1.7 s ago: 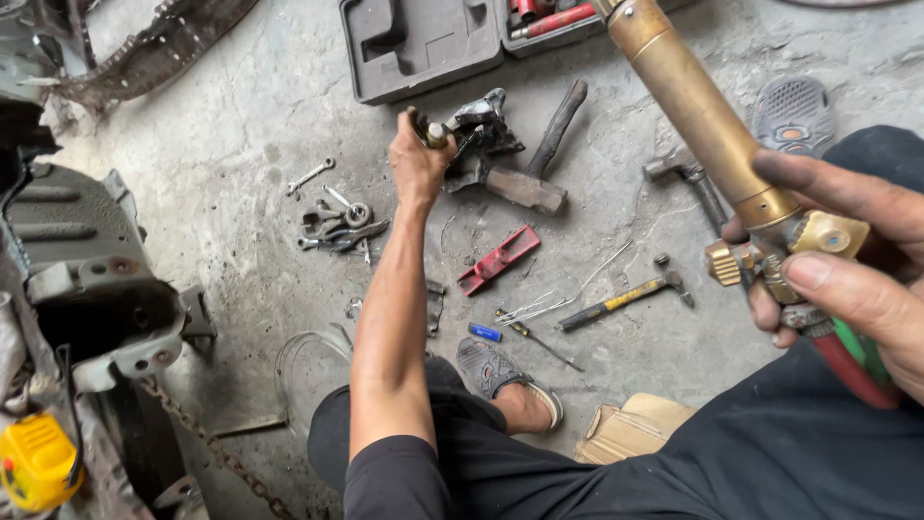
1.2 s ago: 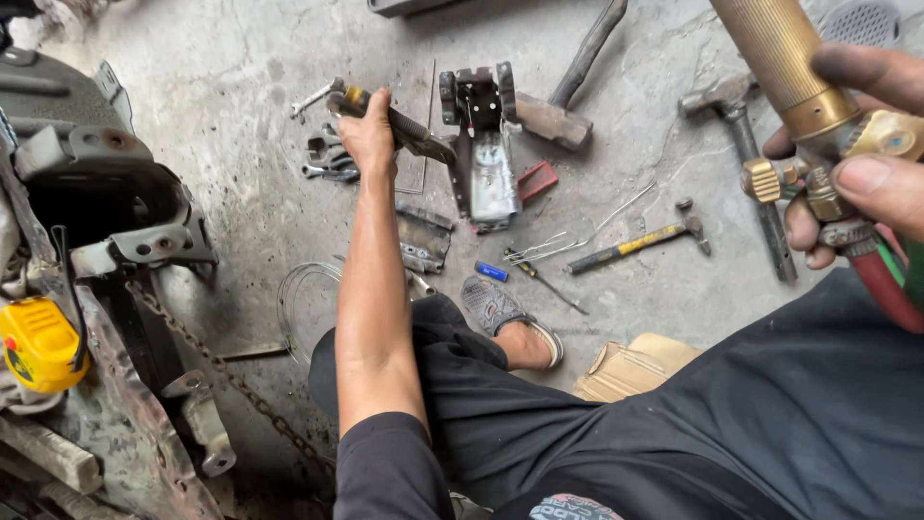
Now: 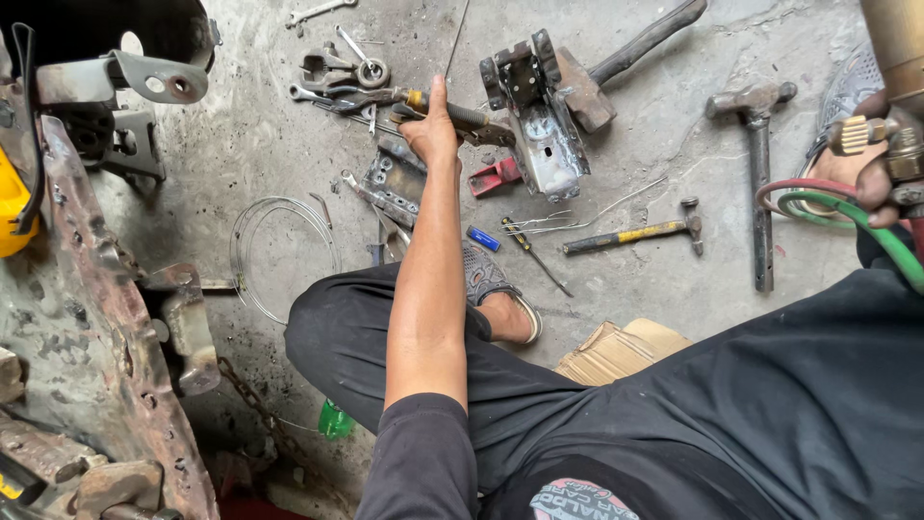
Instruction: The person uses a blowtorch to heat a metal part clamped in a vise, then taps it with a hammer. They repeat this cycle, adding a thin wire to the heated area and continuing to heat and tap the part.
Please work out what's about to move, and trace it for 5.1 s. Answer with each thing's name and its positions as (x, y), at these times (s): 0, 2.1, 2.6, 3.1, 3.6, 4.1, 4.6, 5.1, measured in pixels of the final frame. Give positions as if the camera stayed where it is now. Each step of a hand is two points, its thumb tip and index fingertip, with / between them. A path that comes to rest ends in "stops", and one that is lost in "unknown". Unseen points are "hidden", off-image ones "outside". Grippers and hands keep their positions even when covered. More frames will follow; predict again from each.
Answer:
brass gas torch with red and green hoses: (901, 65) hidden (883, 66) (890, 43) (890, 63) (904, 62) (883, 41) (873, 47)
yellow-handled locking pliers: (465, 120) (480, 128) (479, 128) (487, 113) (476, 95) (480, 92) (469, 97) (488, 88)
left hand: (439, 78)/(416, 109) (462, 88)/(425, 120) (457, 85)/(425, 115) (468, 70)/(430, 100) (466, 43)/(427, 54) (469, 42)/(439, 51) (451, 52)/(403, 56) (479, 41)/(431, 46)

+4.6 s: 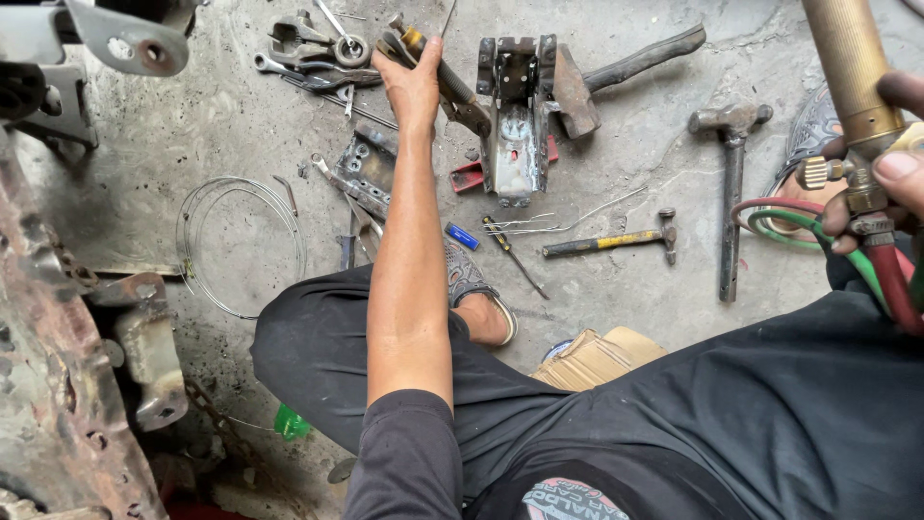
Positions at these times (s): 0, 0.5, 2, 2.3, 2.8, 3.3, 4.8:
brass gas torch with red and green hoses: (859, 87) (848, 91) (694, 157) (624, 160) (616, 184) (597, 188) (593, 186)
yellow-handled locking pliers: (452, 90) (473, 83) (514, 76) (516, 73) (515, 84) stops
welded steel channel bracket: (517, 118) (522, 115) (541, 123) (537, 132) (539, 141) stops
left hand: (438, 39)/(384, 36) (469, 32)/(416, 30) (517, 18)/(474, 10) (494, 32)/(458, 15) (623, 190)/(631, 194) (628, 179)/(635, 197) (629, 187)/(633, 197)
right hand: (884, 157)/(906, 96) (870, 163)/(893, 100) (746, 248)/(734, 186) (680, 213)/(654, 181) (673, 235)/(635, 205) (649, 254)/(625, 220) (627, 254)/(625, 227)

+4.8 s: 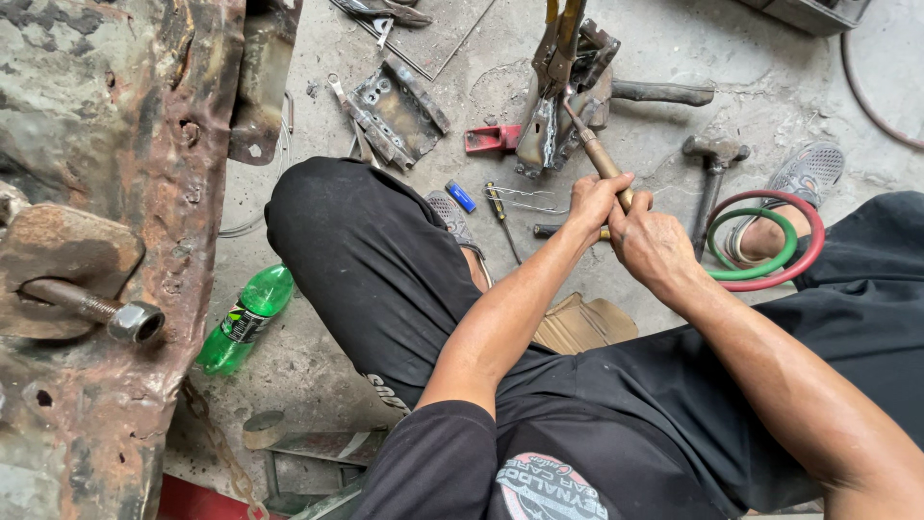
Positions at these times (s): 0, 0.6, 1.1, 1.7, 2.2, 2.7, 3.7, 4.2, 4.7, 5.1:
left hand: (631, 170)/(630, 183) (632, 173)/(631, 185) (634, 168)/(634, 182) (634, 165)/(633, 180) (634, 168)/(632, 182) (629, 167)/(628, 182) (623, 158)/(622, 173) stops
right hand: (621, 226)/(624, 202) (621, 229)/(625, 207) (624, 225)/(626, 203) (625, 221)/(628, 197) (623, 226)/(628, 200) (619, 225)/(622, 197) (616, 210)/(616, 190) stops

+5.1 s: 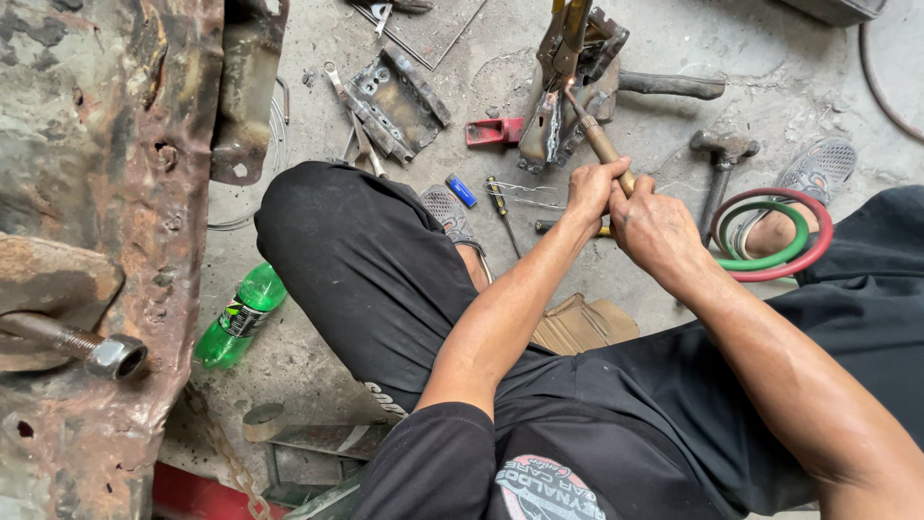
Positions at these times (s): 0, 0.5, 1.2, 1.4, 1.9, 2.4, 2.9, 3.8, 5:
right hand: (620, 206)/(623, 188) (628, 222)/(632, 199) (625, 219)/(628, 198) (627, 222)/(631, 199) (626, 224)/(628, 199) (622, 220)/(625, 199) (618, 215)/(622, 195) (636, 215)/(626, 187) (645, 217)/(633, 188)

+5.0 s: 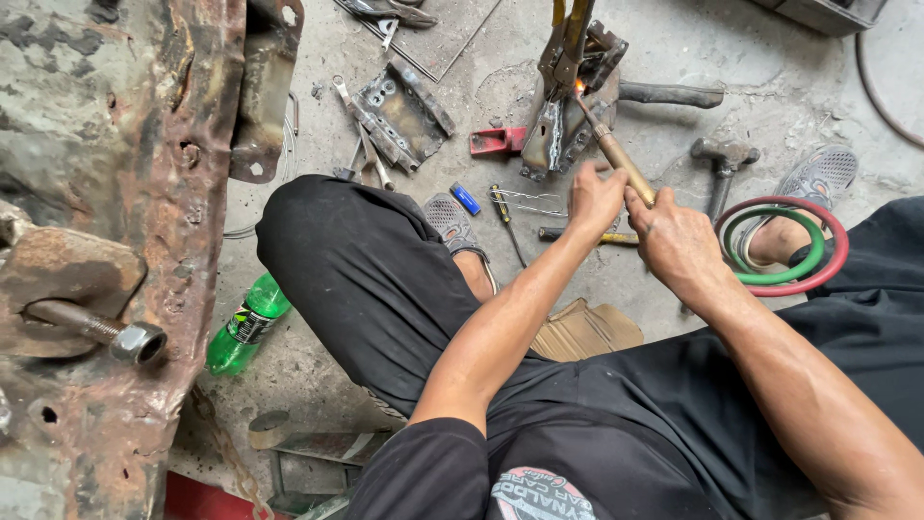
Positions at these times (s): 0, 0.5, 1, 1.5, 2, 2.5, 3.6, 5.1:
left hand: (627, 167)/(618, 169) (838, 504)/(889, 476) outside (886, 467)/outside (648, 331)/(663, 319) (602, 314)/(603, 307) stops
right hand: (647, 224)/(636, 195) (640, 219)/(627, 185) (642, 215)/(625, 181) (643, 216)/(624, 181) (635, 213)/(623, 183) (633, 204)/(617, 172) (638, 218)/(623, 183) (629, 207)/(619, 179)

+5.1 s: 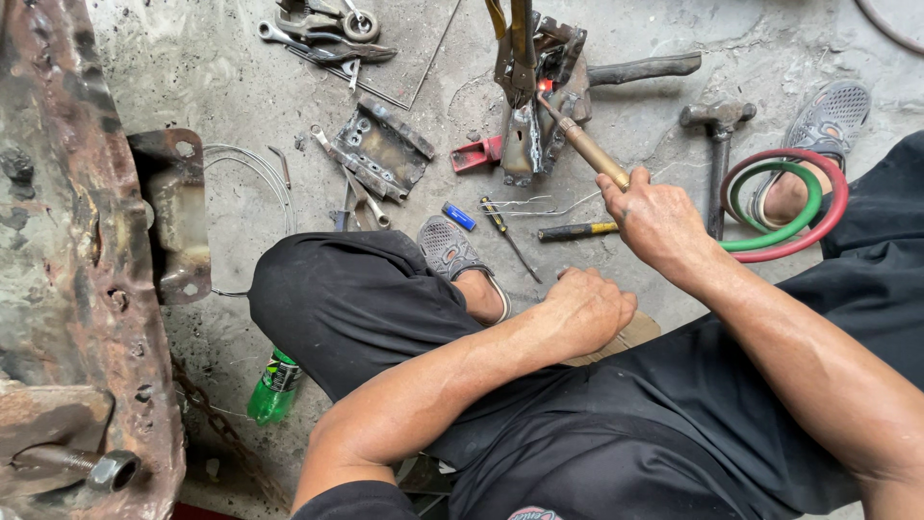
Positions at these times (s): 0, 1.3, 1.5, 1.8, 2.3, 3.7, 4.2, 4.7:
left hand: (612, 314)/(611, 307) (615, 314)/(614, 307) (615, 314)/(613, 307) (616, 313)/(615, 305) (615, 315)/(614, 308) (610, 308)/(610, 302) (608, 280)/(607, 281) unknown
right hand: (619, 201)/(603, 174) (634, 214)/(611, 179) (635, 215)/(611, 180) (639, 214)/(613, 179) (639, 219)/(614, 183) (621, 203)/(605, 173) (636, 206)/(623, 192) unknown

